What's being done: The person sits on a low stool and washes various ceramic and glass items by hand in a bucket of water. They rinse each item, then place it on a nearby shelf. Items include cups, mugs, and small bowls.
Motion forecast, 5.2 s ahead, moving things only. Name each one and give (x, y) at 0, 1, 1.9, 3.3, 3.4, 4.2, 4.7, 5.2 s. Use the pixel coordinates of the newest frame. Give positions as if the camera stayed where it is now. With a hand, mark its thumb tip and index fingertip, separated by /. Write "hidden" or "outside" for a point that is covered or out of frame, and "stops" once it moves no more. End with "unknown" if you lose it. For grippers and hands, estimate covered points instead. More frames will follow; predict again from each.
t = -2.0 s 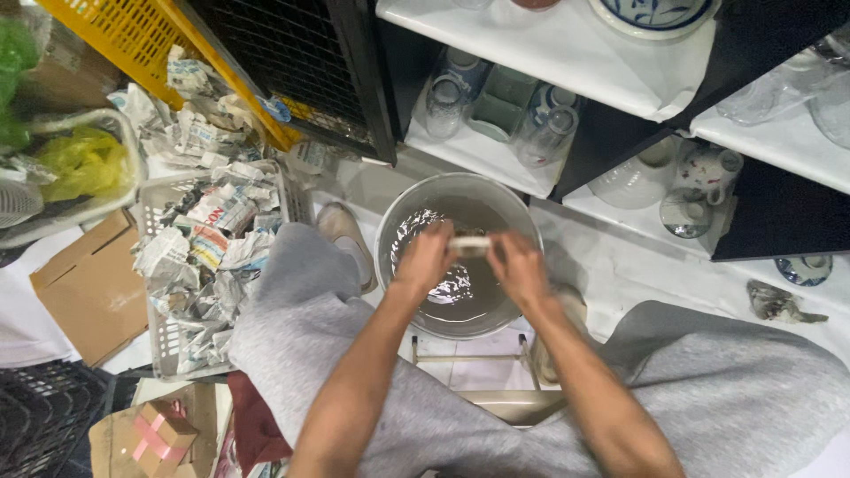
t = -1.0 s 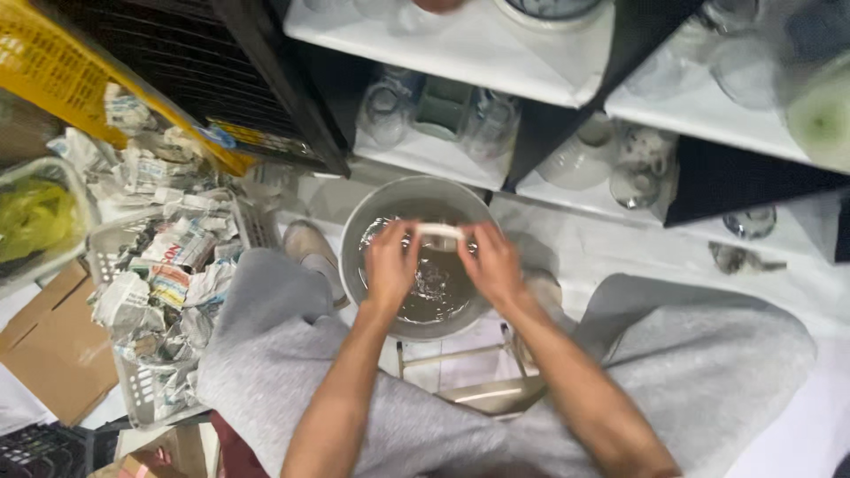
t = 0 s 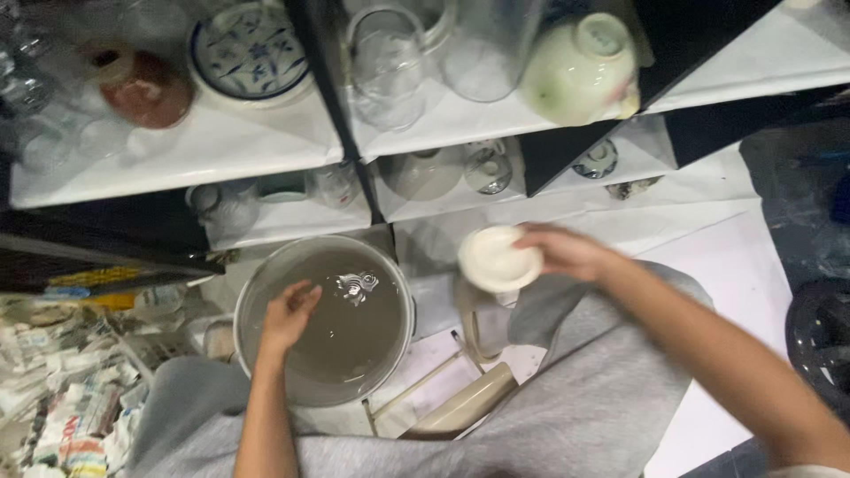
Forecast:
brown and cream ceramic dish: (499, 258) (635, 139) (658, 168) stops
small clear glass vase: (335, 185) (335, 185) (335, 185) (331, 168) (332, 165) (363, 303) (380, 308) (381, 317)
left hand: (317, 291)/(308, 282) (373, 316)/(371, 301) (405, 267)/(405, 239) (350, 328)/(337, 303) (349, 331)/(335, 306) (364, 333)/(354, 320) (351, 297)/(353, 299) (377, 309)/(370, 310)
right hand: (517, 243)/(503, 240) (626, 176)/(627, 145) (581, 203)/(587, 184) (337, 185)/(329, 143) (334, 183)/(318, 145) (361, 305)/(356, 280) (386, 315)/(399, 294) (391, 339)/(375, 305)

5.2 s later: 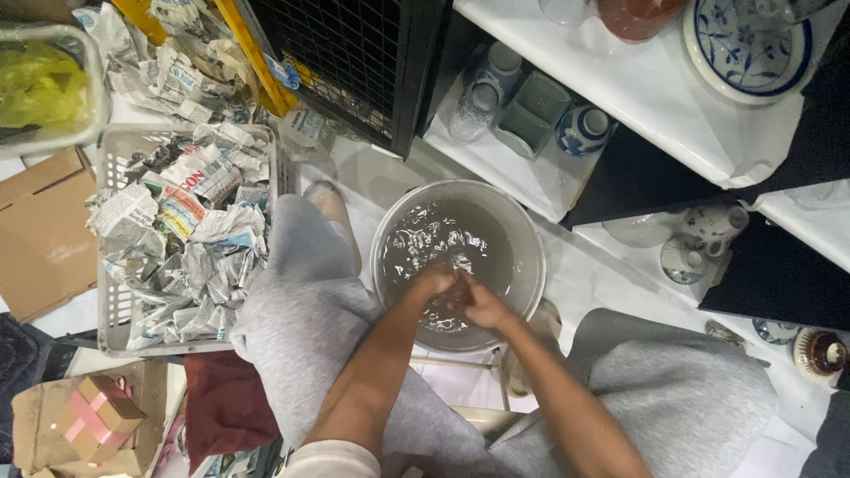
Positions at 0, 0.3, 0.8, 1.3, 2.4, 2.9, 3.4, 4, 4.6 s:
small clear glass vase: (456, 284) (453, 294) (458, 288) (449, 282) (454, 263) (445, 271) (453, 257) (472, 224) (474, 227)
left hand: (458, 276)/(443, 270) (451, 289)/(442, 284) (443, 314)/(442, 296) (437, 299)/(432, 282) (439, 280)/(431, 258) (429, 280)/(423, 264) (462, 275)/(453, 262) (457, 231)/(455, 214) (471, 228)/(467, 210)
right hand: (457, 309)/(459, 271) (446, 308)/(454, 277) (466, 270)/(475, 266) (455, 264)/(452, 276) (470, 261)/(463, 234) (454, 263)/(463, 252) (454, 235)/(455, 243) (483, 211)/(478, 222) (479, 247)/(483, 229)

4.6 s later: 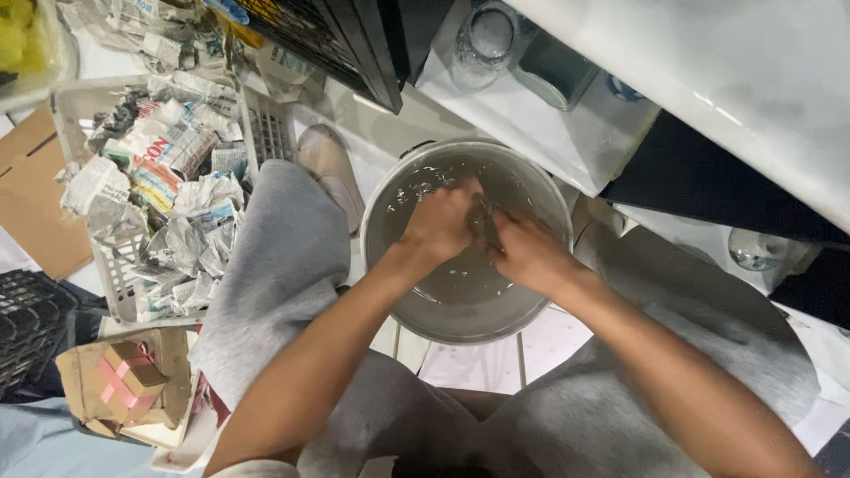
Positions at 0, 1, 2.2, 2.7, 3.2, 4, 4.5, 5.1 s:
small clear glass vase: (483, 223) (463, 257) (495, 216) (519, 222) (486, 183) (477, 185) (481, 191) (523, 187)
left hand: (478, 229)/(473, 204) (434, 254)/(439, 245) (499, 238)/(482, 179) (533, 251)/(535, 179) (514, 187)/(487, 146) (500, 181)/(472, 135) (496, 157)/(478, 130) (480, 139)/(501, 171)
right hand: (489, 251)/(495, 223) (486, 288)/(474, 261) (496, 264)/(493, 177) (486, 277)/(509, 210) (483, 240)/(503, 190) (509, 223)/(533, 176) (510, 227)/(527, 191) (512, 219)/(553, 156)

